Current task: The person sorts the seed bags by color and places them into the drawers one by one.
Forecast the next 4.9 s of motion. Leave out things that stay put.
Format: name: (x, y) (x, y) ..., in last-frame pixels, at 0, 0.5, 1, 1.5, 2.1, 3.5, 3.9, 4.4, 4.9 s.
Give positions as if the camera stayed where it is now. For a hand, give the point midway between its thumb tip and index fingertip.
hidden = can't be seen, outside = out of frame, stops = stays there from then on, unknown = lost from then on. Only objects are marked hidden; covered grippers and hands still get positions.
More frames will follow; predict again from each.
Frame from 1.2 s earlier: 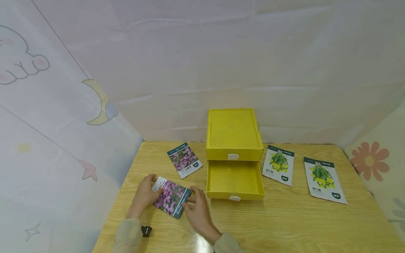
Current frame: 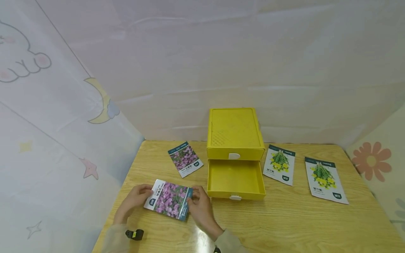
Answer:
purple flower seed packet: (168, 200) (165, 199) (162, 198) (160, 197) (162, 196) (186, 189) (194, 188) (197, 186) (203, 183)
left hand: (156, 190) (152, 193) (148, 192) (145, 191) (147, 190) (164, 191) (171, 192) (175, 192) (180, 189)
right hand: (192, 195) (189, 197) (187, 200) (186, 198) (191, 196) (216, 189) (223, 187) (228, 185) (232, 186)

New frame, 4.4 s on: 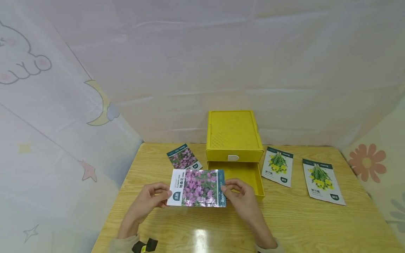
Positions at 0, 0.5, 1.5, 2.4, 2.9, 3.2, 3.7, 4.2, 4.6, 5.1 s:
purple flower seed packet: (197, 188) (202, 185) (213, 182) (221, 180) (226, 179) (228, 179) (231, 179) (233, 177) (233, 175) (234, 173)
left hand: (175, 194) (180, 191) (191, 187) (201, 188) (205, 187) (207, 188) (210, 187) (212, 186) (212, 184) (212, 180)
right hand: (227, 187) (231, 188) (243, 187) (252, 187) (256, 186) (259, 186) (263, 186) (264, 185) (265, 182) (263, 179)

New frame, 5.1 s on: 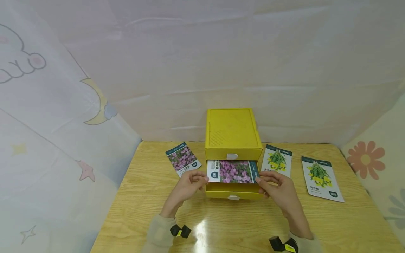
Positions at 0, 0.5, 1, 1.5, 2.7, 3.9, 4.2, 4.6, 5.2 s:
left hand: (211, 179) (212, 178) (212, 176) (212, 174) (209, 176) (192, 169) (188, 166) (185, 160) (184, 153)
right hand: (263, 178) (262, 175) (261, 173) (259, 171) (258, 174) (215, 200) (207, 204) (200, 206) (188, 208)

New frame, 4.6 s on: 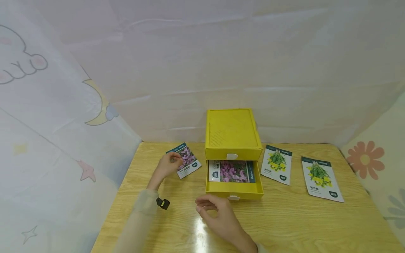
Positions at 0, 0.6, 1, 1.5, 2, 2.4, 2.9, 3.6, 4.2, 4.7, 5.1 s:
purple flower seed packet: (185, 160) (185, 160) (185, 160) (185, 160) (185, 160) (184, 163) (183, 166) (179, 172) (174, 179) (171, 182) (168, 184)
left hand: (185, 160) (184, 153) (184, 150) (183, 148) (181, 151) (181, 153) (177, 156) (168, 163) (162, 171) (157, 177) (154, 179)
right hand: (200, 206) (188, 208) (188, 198) (189, 188) (193, 182) (192, 179) (193, 178) (196, 180) (192, 184) (190, 186) (187, 188)

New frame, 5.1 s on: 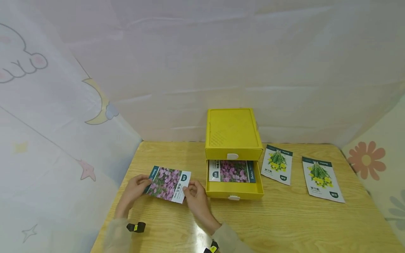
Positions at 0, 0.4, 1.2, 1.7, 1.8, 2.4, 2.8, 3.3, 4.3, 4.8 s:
purple flower seed packet: (168, 184) (164, 186) (162, 184) (172, 181) (174, 181) (188, 184) (197, 185) (207, 185) (220, 184) (224, 183)
left hand: (154, 179) (152, 185) (147, 184) (151, 182) (153, 182) (168, 186) (176, 188) (184, 191) (196, 192) (201, 192)
right hand: (187, 187) (186, 189) (187, 185) (200, 182) (201, 181) (215, 189) (225, 192) (236, 192) (251, 193) (255, 195)

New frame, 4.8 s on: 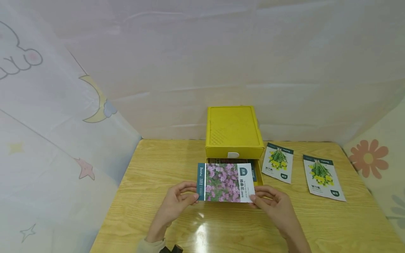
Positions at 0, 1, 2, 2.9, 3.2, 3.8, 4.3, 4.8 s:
purple flower seed packet: (225, 183) (233, 180) (234, 175) (234, 172) (233, 171) (233, 169) stops
left hand: (202, 191) (211, 196) (211, 188) (213, 181) (213, 181) (213, 177) (212, 174) (211, 173)
right hand: (257, 194) (265, 193) (264, 184) (264, 180) (263, 178) (262, 175) (262, 172) (261, 169)

